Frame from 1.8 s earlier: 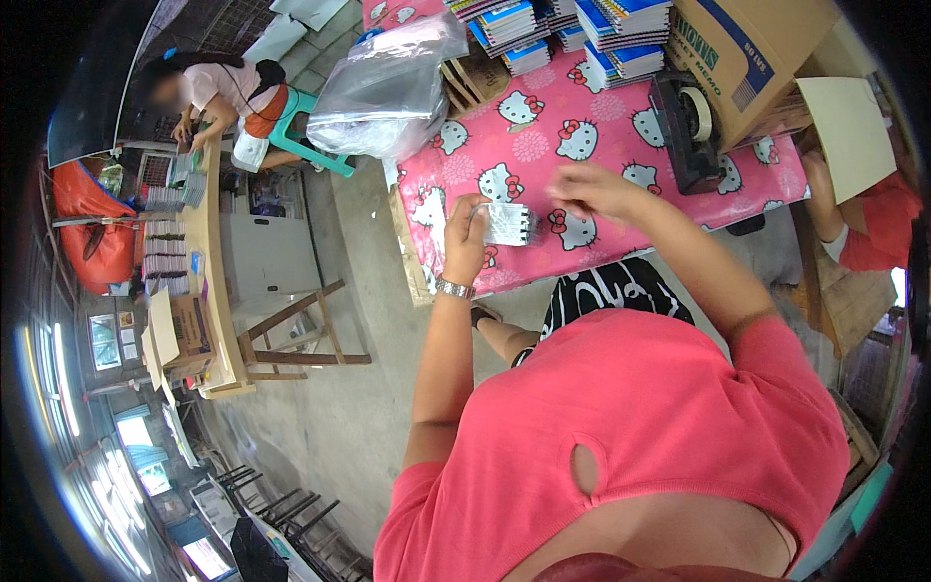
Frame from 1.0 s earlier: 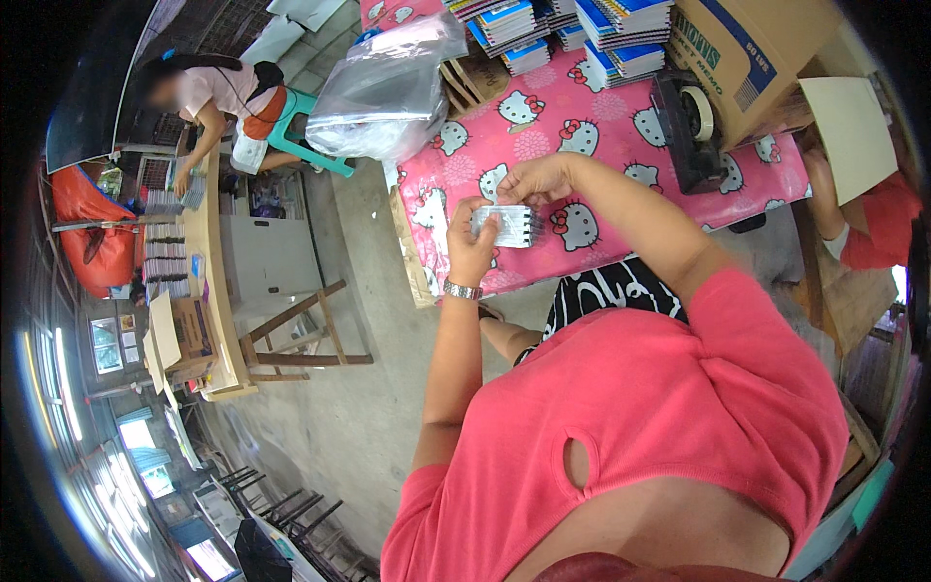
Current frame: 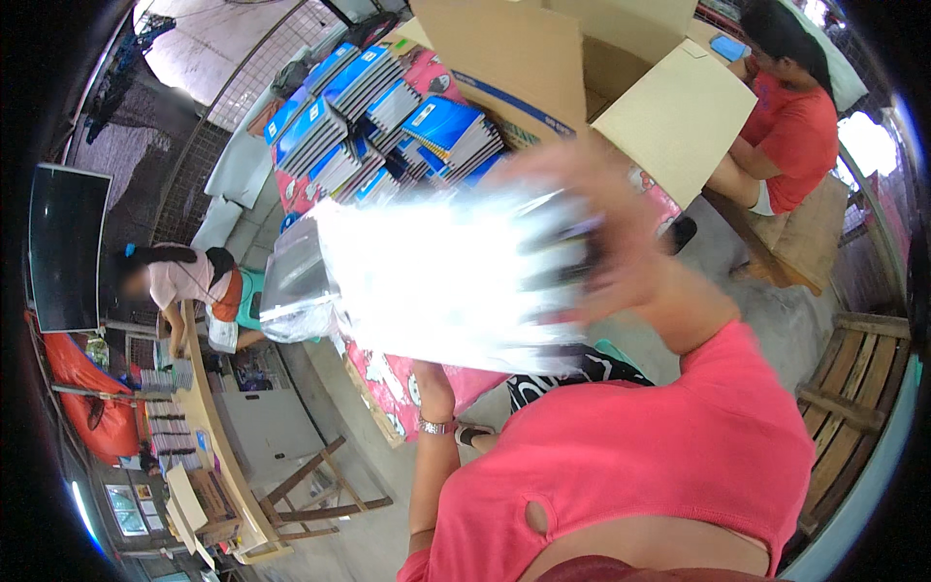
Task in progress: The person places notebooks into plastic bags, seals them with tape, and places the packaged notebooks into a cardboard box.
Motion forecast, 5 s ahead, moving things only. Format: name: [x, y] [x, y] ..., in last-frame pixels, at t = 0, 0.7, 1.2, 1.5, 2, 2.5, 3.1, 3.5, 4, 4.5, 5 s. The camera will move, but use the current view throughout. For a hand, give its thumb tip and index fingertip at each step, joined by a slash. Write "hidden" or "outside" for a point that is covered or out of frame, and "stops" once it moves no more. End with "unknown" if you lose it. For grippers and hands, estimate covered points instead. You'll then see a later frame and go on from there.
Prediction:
plastic-wrapped bundle of purple spiral notebooks: [465, 276] [571, 2] [591, 33] [600, 48] [548, 68] hidden hidden hidden hidden hidden hidden
bunch of clear plastic sheets: hidden hidden hidden hidden hidden hidden hidden hidden hidden [256, 306] [251, 326]
left hand: [431, 357]/[419, 324] [360, 260]/[353, 205] [167, 62]/outside [152, 55]/outside unknown
right hand: [514, 299]/[493, 188] outside [577, 21]/outside [560, 43]/[557, 16] [541, 75]/[526, 62] [536, 69]/[526, 63] [557, 100]/[539, 93] [546, 71]/[539, 66] [440, 146]/[433, 134] [345, 236]/[341, 230] [323, 250]/[319, 228]

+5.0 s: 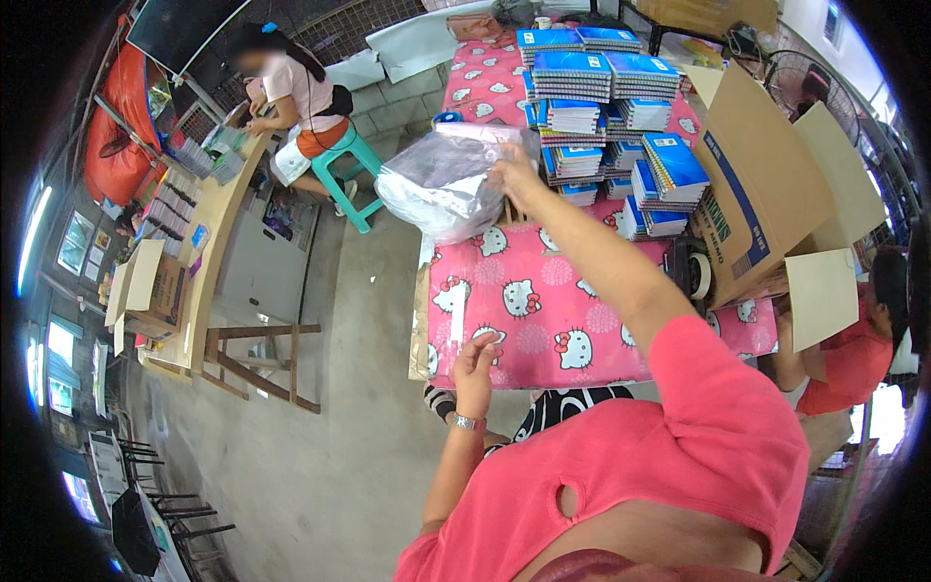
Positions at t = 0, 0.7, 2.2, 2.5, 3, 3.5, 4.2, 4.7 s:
bunch of clear plastic sheets: [451, 172] [442, 240] [552, 341] [551, 317] [561, 336] stops
stack of blue spiral notebooks: [675, 162] [675, 162] [675, 162] [675, 162] [679, 166] [671, 167] [572, 340] [566, 352]
left hand: [488, 346]/[493, 336] [430, 377]/[444, 363] [296, 160]/[353, 80] [241, 149]/[270, 81] outside/[149, 371] [450, 575]/[277, 466] [563, 366]/[552, 318] [563, 372]/[548, 336]
right hand: [491, 168]/[496, 147] [478, 298]/[460, 293] [577, 332]/[577, 300] [575, 328]/[575, 297] [704, 184]/[687, 194] [681, 175]/[676, 186] [595, 364]/[573, 311] [572, 372]/[575, 335]

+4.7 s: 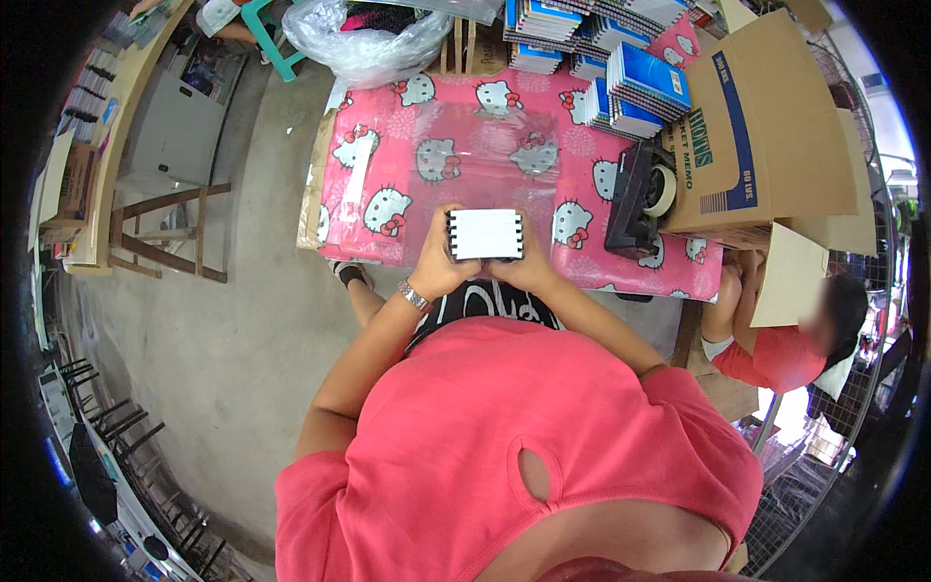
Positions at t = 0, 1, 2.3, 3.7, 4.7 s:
stack of blue spiral notebooks: [484, 234] [492, 177] [488, 168] stops
single clear plastic wrapping sheet: hidden [483, 212] [483, 212] [478, 214] [479, 181]
left hand: [478, 257]/[466, 210] [469, 158]/[467, 140] [438, 163]/[441, 155] [444, 259]/[447, 246] [439, 201]/[432, 193]
right hand: [489, 258]/[499, 215] [527, 179]/[522, 187] [531, 163]/[525, 180] [506, 270]/[514, 259] [535, 196]/[534, 174]

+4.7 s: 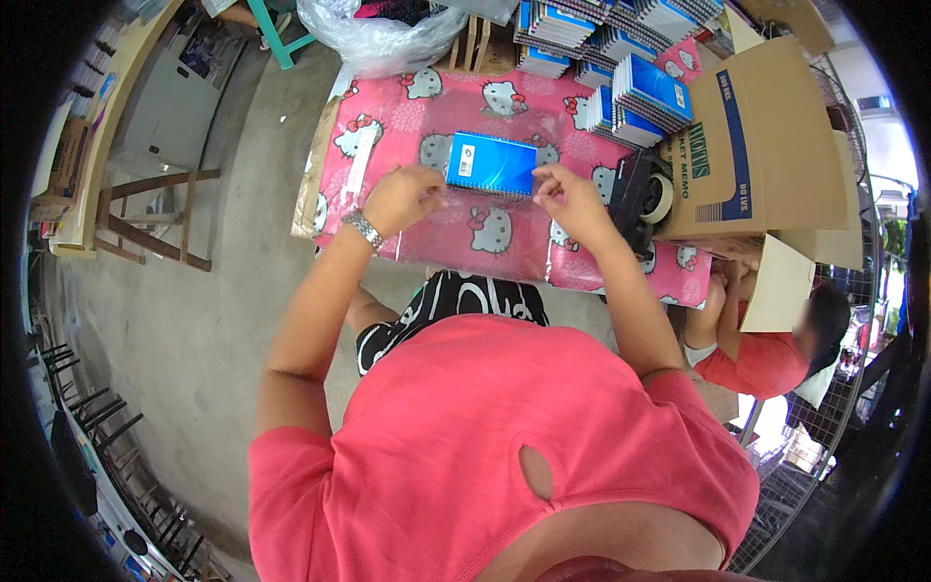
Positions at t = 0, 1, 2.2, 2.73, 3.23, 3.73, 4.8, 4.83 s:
single clear plastic wrapping sheet: [489, 178] [486, 156] [492, 152] [493, 152] [492, 151] [492, 139] stops
left hand: [443, 195]/[436, 187] [504, 227]/[516, 180] [500, 237]/[514, 192] stops
right hand: [537, 197]/[538, 175] [494, 143]/[494, 138] [488, 130]/[491, 141] [474, 120]/[479, 139] [470, 130]/[474, 140] [502, 109]/[504, 107] stops

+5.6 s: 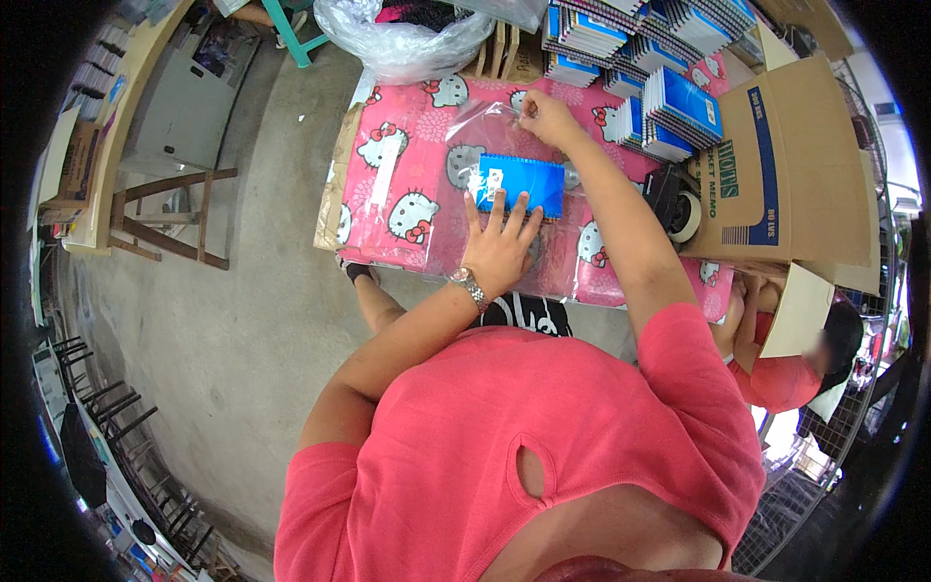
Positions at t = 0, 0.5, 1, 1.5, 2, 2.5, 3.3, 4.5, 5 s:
single clear plastic wrapping sheet: [509, 147] [514, 151] [510, 168] [513, 179] [521, 182] [518, 182] [514, 182] [509, 180] [518, 183]
left hand: [522, 252]/[537, 210] [526, 237]/[537, 205] [496, 170]/[498, 151] [501, 190]/[518, 156] [499, 175]/[499, 171] [503, 189]/[495, 187] [495, 209]/[502, 183] [493, 222]/[511, 188] [526, 121]/[491, 139]
right hand: [518, 124]/[520, 111] [517, 126]/[506, 92] [521, 187]/[517, 179] [526, 189]/[522, 175] [488, 246]/[506, 205] [483, 235]/[510, 188] [663, 284]/[662, 281] [527, 195]/[548, 179] [504, 210]/[524, 173]

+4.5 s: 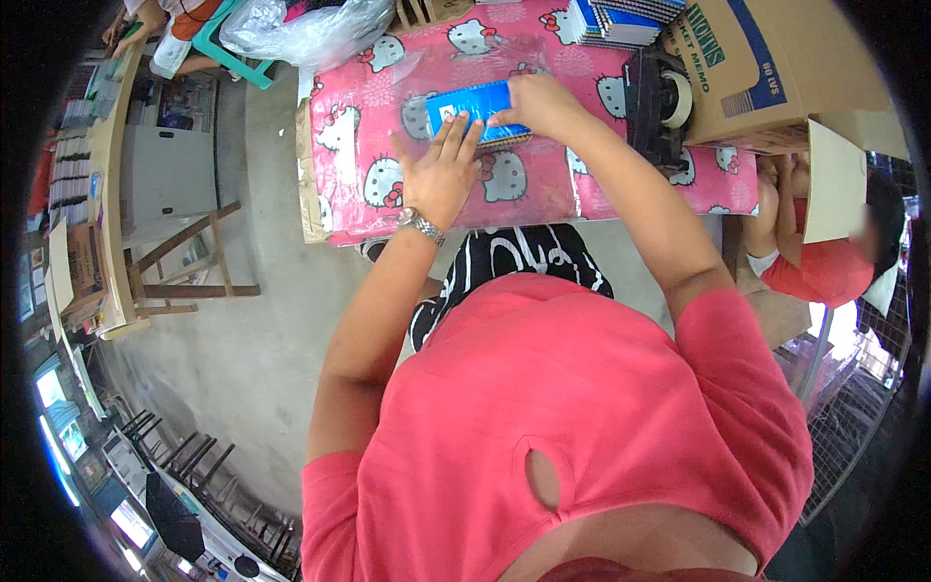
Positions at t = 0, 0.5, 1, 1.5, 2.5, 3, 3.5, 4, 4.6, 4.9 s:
stack of blue spiral notebooks: [476, 115] [482, 114] [554, 80] [477, 144] [481, 143] [473, 142] stops
single clear plastic wrapping sheet: [476, 115] [482, 114] [552, 87] [477, 144] [481, 143] [473, 142] stops
left hand: [472, 162]/[477, 121] [466, 50]/[446, 81] [484, 32]/[521, 53] [433, 191]/[425, 147] [534, 201]/[479, 141] [535, 202]/[509, 142] [526, 200]/[507, 142] [481, 198]/[467, 143] [479, 167]/[462, 119] [464, 170]/[460, 137]
right hand: [501, 124]/[519, 102] [474, 145]/[480, 101] [525, 134]/[592, 102] [500, 206]/[533, 138] [684, 154]/[692, 150] [673, 186]/[672, 183] [474, 135]/[495, 128] [507, 180]/[507, 146] [492, 128]/[476, 100] [491, 175]/[475, 118]

